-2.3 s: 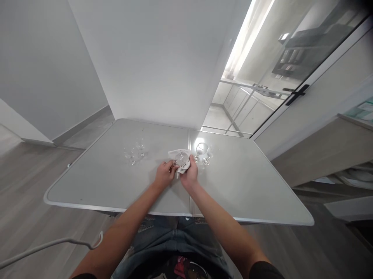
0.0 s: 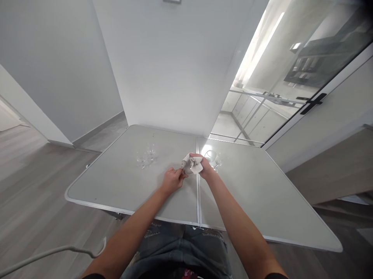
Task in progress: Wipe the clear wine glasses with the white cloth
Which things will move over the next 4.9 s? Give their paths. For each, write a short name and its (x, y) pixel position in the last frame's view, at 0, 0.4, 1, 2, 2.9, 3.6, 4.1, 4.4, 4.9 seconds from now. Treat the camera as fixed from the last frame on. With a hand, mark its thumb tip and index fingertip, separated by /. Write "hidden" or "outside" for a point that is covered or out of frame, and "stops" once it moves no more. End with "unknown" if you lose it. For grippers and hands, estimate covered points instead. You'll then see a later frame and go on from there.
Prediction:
white cloth: (195, 164) (199, 162) (185, 170) (187, 174) (186, 168) (185, 168) (186, 167) (190, 174) (188, 174)
clear wine glass: (186, 167) (186, 162) (181, 165) stops
left hand: (185, 175)/(183, 176) (184, 169)/(183, 169) (181, 167)/(182, 167) (179, 164)/(177, 156) (181, 165)/(179, 156) stops
right hand: (193, 153)/(189, 159) (206, 154)/(195, 150) (184, 168)/(182, 165) (186, 170)/(185, 170) (185, 170)/(185, 169) (182, 171)/(184, 169) (183, 172)/(184, 169) (187, 168)/(185, 171) (186, 168)/(186, 170)

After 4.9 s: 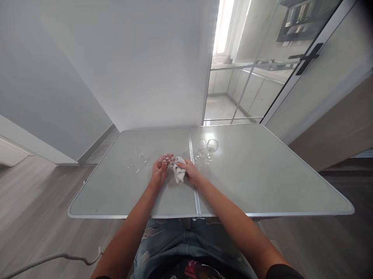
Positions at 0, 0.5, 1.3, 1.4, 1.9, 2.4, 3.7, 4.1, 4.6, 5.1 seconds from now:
white cloth: (180, 170) (177, 168) (182, 169) (182, 170) (181, 168) (181, 168) (177, 161) (178, 163) stops
left hand: (166, 164)/(169, 156) (166, 163)/(168, 156) (167, 166)/(170, 157) (167, 166)/(170, 156) (166, 166)/(169, 156) (170, 167)/(169, 155) (175, 165)/(172, 164) stops
right hand: (176, 165)/(177, 167) (175, 168)/(176, 166) (178, 164)/(177, 164) (178, 164)/(177, 164) (178, 162)/(179, 164) (179, 161)/(178, 162) (179, 162)/(176, 163) (180, 162)/(177, 165) stops

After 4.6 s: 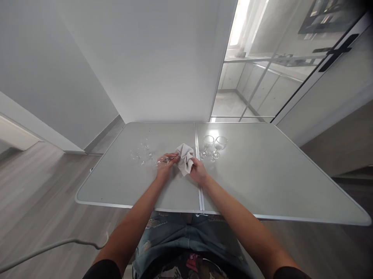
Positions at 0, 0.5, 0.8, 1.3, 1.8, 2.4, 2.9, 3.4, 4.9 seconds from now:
right hand: (190, 156)/(184, 157) (189, 156)/(184, 158) (186, 158)/(183, 160) (188, 156)/(188, 151) (184, 162)/(182, 155) (181, 165)/(179, 159) (183, 165)/(180, 161) (189, 161)/(187, 149) (185, 160)/(181, 157)

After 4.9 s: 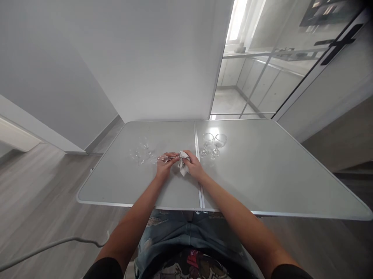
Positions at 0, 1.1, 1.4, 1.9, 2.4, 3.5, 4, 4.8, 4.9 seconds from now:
white cloth: (184, 163) (182, 160) (184, 161) (190, 167) (186, 165) (248, 181) (237, 166) stops
clear wine glass: (171, 158) (166, 156) (166, 155) (168, 150) (177, 151) (247, 158) (236, 145) (231, 145) (231, 144)
left hand: (178, 158)/(174, 157) (178, 156)/(177, 156) (177, 156)/(176, 155) (177, 156)/(177, 157) (180, 158)/(181, 154) (179, 156)/(178, 148) (177, 154)/(177, 151) unknown
right hand: (184, 159)/(180, 155) (182, 164)/(178, 158) (184, 163)/(180, 160) (185, 157)/(185, 153) (179, 164)/(177, 162) (237, 160)/(235, 162) (229, 150)/(229, 151) stops

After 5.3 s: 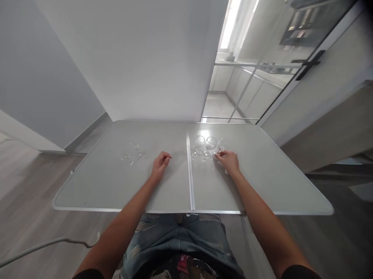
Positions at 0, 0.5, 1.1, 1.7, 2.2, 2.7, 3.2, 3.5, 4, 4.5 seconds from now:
white cloth: (226, 170) (230, 176) (236, 184) (213, 186) (189, 180) (173, 187) (191, 180) (194, 162) (188, 163) (181, 156)
clear wine glass: (126, 158) (126, 158) (121, 156) (147, 156) (169, 164) (166, 164) (164, 163) (174, 169) (178, 161) (173, 154)
left hand: (169, 158)/(171, 160) (130, 164)/(137, 169) (132, 157)/(122, 156) (158, 158)/(151, 153) (181, 170)/(175, 170) (177, 171)/(174, 170) (170, 169)/(165, 163) (178, 177)/(175, 167) (180, 171)/(176, 159) (165, 155)/(162, 152)

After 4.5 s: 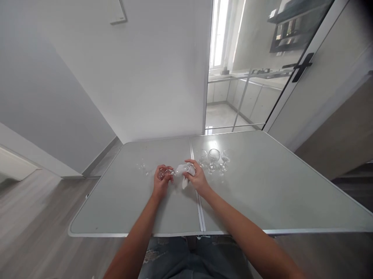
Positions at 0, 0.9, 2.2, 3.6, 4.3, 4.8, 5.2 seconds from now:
clear wine glass: (178, 170) (181, 174) (181, 174) (180, 176) stops
left hand: (170, 172)/(167, 170) (176, 178)/(176, 177) (177, 179)/(175, 181) (176, 180)/(175, 181) (177, 180)/(176, 183) stops
right hand: (184, 172)/(186, 162) (186, 180)/(183, 167) (184, 183)/(183, 163) (189, 171)/(184, 166) (190, 173)/(185, 165) (188, 174)/(185, 166) (189, 185)/(179, 174)

